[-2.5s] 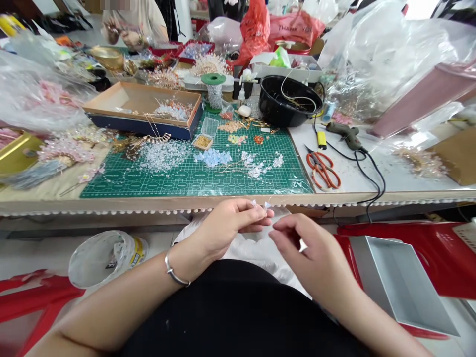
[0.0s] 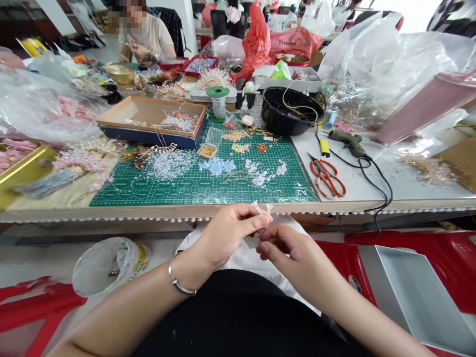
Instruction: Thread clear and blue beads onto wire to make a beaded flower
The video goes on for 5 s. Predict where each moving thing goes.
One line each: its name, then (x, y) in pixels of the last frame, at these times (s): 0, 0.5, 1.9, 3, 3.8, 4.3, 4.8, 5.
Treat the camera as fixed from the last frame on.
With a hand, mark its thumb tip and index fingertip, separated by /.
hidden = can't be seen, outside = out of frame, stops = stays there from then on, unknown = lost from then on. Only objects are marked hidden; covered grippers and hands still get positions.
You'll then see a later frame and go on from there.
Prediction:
beaded wire flower strand: (263, 210) (256, 206) (256, 209) (278, 255) hidden hidden hidden hidden
left hand: (271, 219)/(268, 226) (261, 213)/(263, 221) (263, 220)/(261, 228) (279, 270)/(274, 263) (295, 288)/(290, 285) (292, 206)/(288, 212) (290, 170)/(285, 178) (300, 153)/(296, 157)
right hand: (265, 244)/(262, 244) (255, 232)/(258, 239) (256, 262)/(255, 270) (278, 257)/(279, 253) (297, 289)/(281, 261) (323, 241)/(325, 254) (329, 234)/(332, 243) (328, 227)/(332, 236)

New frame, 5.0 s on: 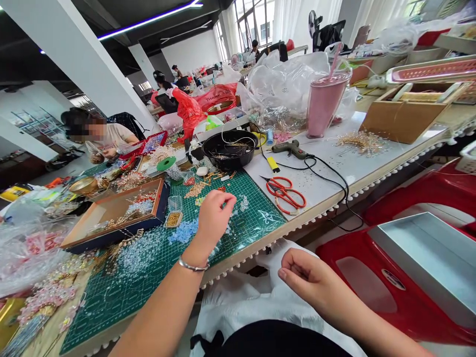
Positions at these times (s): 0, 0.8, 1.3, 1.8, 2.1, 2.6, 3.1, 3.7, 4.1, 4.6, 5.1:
beaded wire flower strand: hidden (257, 256) (249, 269) (250, 274) (257, 273) hidden hidden hidden hidden hidden (239, 301)
clear bead sprig with wire stem: (243, 204) (243, 204) (243, 204) (243, 204) (243, 204) (242, 206) (222, 211) hidden hidden hidden (216, 210)
left hand: (234, 201)/(236, 202) (242, 244)/(238, 240) (239, 257)/(234, 247) (247, 269)/(250, 266) (257, 272)/(255, 281) (244, 201)/(245, 198) (224, 204)/(224, 207) (243, 211)/(242, 211) (241, 206)/(241, 209) (226, 215)/(228, 213) (228, 295)/(225, 286)
right hand: (281, 272)/(288, 281) (270, 264)/(274, 274) (262, 275)/(268, 289) (254, 274)/(253, 281) (257, 276)/(261, 280) (275, 285)/(275, 291) (275, 292)/(273, 298) (276, 298)/(273, 304) (277, 296)/(274, 301) (265, 296)/(265, 303) (250, 307)/(252, 323)

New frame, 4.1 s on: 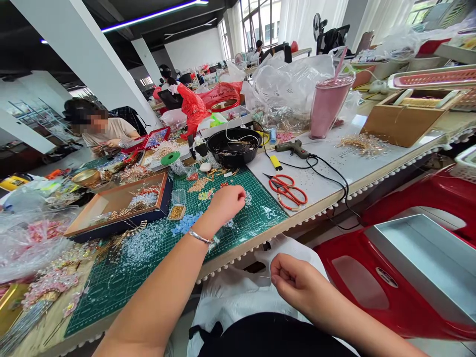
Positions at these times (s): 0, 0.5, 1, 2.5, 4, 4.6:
beaded wire flower strand: hidden hidden (247, 281) (243, 300) (228, 302) (230, 299)
left hand: (245, 200)/(245, 203) (233, 206)/(234, 205) (237, 275)/(234, 268) (167, 241)/(173, 240) (220, 301)/(214, 296) (219, 300)/(224, 303)
right hand: (280, 282)/(277, 286) (269, 281)/(269, 287) (258, 286)/(260, 300) (249, 300)/(255, 313) (241, 302)/(243, 322) (236, 289)/(232, 300)

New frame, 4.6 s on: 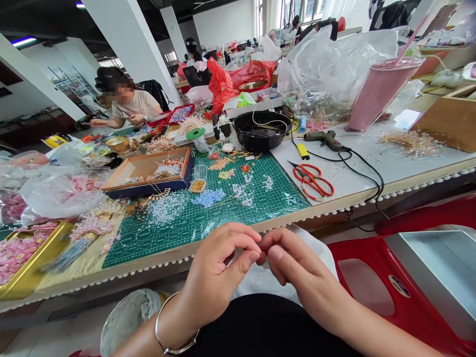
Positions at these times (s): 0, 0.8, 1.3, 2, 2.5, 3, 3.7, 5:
beaded wire flower strand: (264, 255) (265, 266) (262, 268) (263, 271) (270, 256) (268, 265) (266, 265) (252, 273)
left hand: (253, 253)/(260, 256) (203, 183)/(202, 178) unknown
right hand: (271, 247)/(263, 257) (272, 268)/(274, 280) (269, 270)/(272, 283) (270, 272)/(277, 285) (276, 260)/(287, 280) (278, 267)/(288, 290) (273, 265)/(279, 281) (274, 210)/(279, 230)

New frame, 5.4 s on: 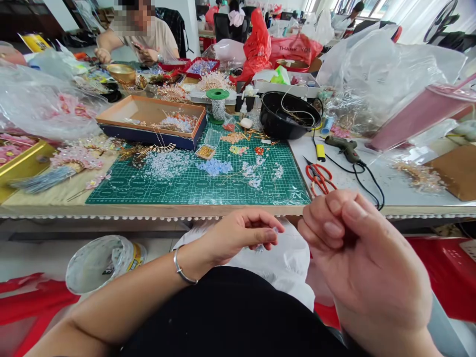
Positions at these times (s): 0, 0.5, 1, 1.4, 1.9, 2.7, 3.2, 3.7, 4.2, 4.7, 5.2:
beaded wire flower strand: (268, 238) (267, 227) (267, 232) (267, 233) (273, 239) (276, 234) (277, 234) (277, 236) stops
left hand: (282, 237)/(282, 234) (276, 235)/(279, 230) (276, 239)/(280, 235) (273, 240)/(280, 237) (269, 243)/(282, 241) (277, 239)/(274, 238) (282, 233)/(278, 237) (279, 237)/(277, 237) (279, 239)/(277, 236) (280, 238)/(276, 236) (281, 234)/(281, 235)
right hand: (337, 202)/(345, 229) (302, 249)/(314, 263) (294, 244)/(301, 259) (291, 242)/(297, 259) (288, 244)/(293, 256) (295, 243)/(293, 251) (289, 241)/(291, 256) (292, 247)/(293, 252) (288, 246)/(291, 255) (296, 255)/(297, 263) (290, 250)/(294, 264)

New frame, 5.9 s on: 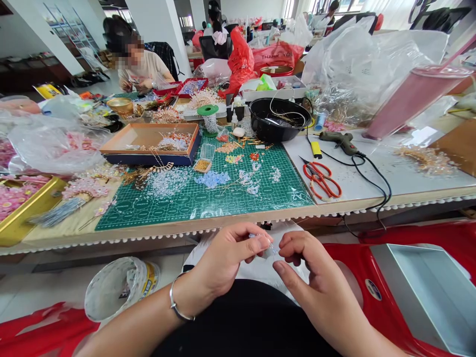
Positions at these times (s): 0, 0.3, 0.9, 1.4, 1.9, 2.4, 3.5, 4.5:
beaded wire flower strand: (267, 248) (267, 248) (273, 261) (278, 272) (282, 278) (281, 285) (268, 256) (286, 274)
left hand: (270, 240)/(271, 244) (269, 241)/(269, 243) (277, 251)/(276, 259) (287, 265)/(283, 269) (290, 272)/(287, 278) (288, 279)/(286, 283) (274, 250)/(274, 258) (267, 286)/(264, 314)
right hand: (281, 262)/(286, 264) (286, 260)/(288, 273) (320, 286)/(309, 280) (286, 252)/(291, 261) (291, 213)/(295, 220) (293, 257)/(288, 264) (331, 270)/(316, 244) (291, 265)/(286, 262)

